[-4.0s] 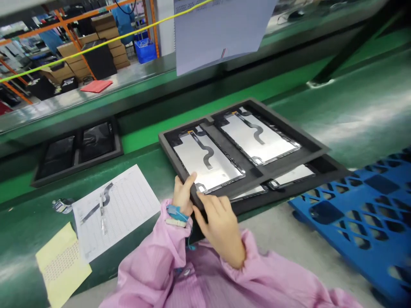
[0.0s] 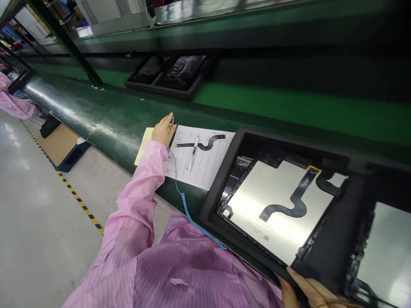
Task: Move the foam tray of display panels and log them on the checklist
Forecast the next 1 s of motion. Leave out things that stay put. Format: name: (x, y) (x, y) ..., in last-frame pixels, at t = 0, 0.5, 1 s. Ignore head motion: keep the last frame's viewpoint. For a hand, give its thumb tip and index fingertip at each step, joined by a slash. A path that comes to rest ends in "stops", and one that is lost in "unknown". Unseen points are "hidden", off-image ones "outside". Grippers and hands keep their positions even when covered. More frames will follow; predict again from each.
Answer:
left hand: (173, 127)/(172, 115) (173, 128)/(172, 116) (194, 134)/(189, 118)

